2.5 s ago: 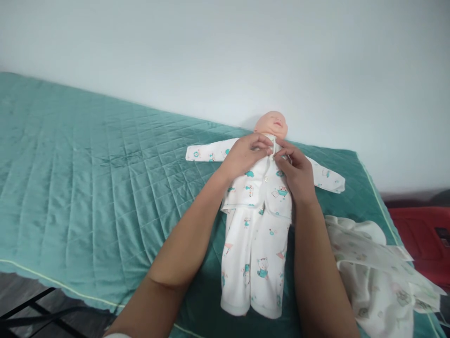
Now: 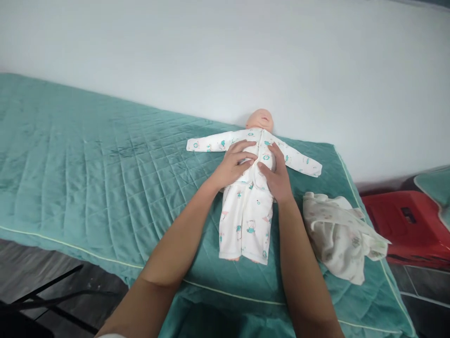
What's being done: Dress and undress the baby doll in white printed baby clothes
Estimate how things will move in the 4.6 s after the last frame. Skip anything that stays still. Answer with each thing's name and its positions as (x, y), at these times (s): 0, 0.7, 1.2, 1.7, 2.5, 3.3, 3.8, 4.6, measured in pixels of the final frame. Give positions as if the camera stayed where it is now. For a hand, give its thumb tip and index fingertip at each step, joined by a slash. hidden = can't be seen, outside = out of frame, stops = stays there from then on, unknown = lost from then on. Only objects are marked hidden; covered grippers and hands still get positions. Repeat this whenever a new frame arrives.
left hand: (254, 161)/(258, 162) (254, 163)/(258, 162) (254, 163)/(259, 162) (254, 162)/(259, 160) (252, 163)/(260, 160) (234, 143)/(237, 143) (236, 148)/(233, 149) (232, 142)/(234, 135)
right hand: (259, 164)/(267, 147) (258, 164)/(268, 147) (257, 163)/(268, 147) (257, 162)/(270, 147) (259, 164)/(263, 148) (276, 157)/(276, 155) (275, 154)/(279, 159) (279, 152)/(280, 143)

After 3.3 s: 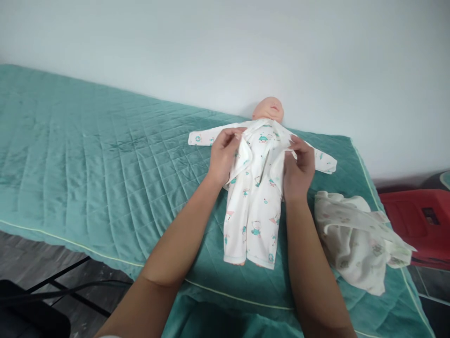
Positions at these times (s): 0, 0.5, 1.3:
left hand: (240, 136)/(244, 137) (242, 143)/(239, 143) (238, 135)/(239, 127)
right hand: (288, 153)/(288, 151) (286, 150)/(291, 155) (290, 147)/(291, 136)

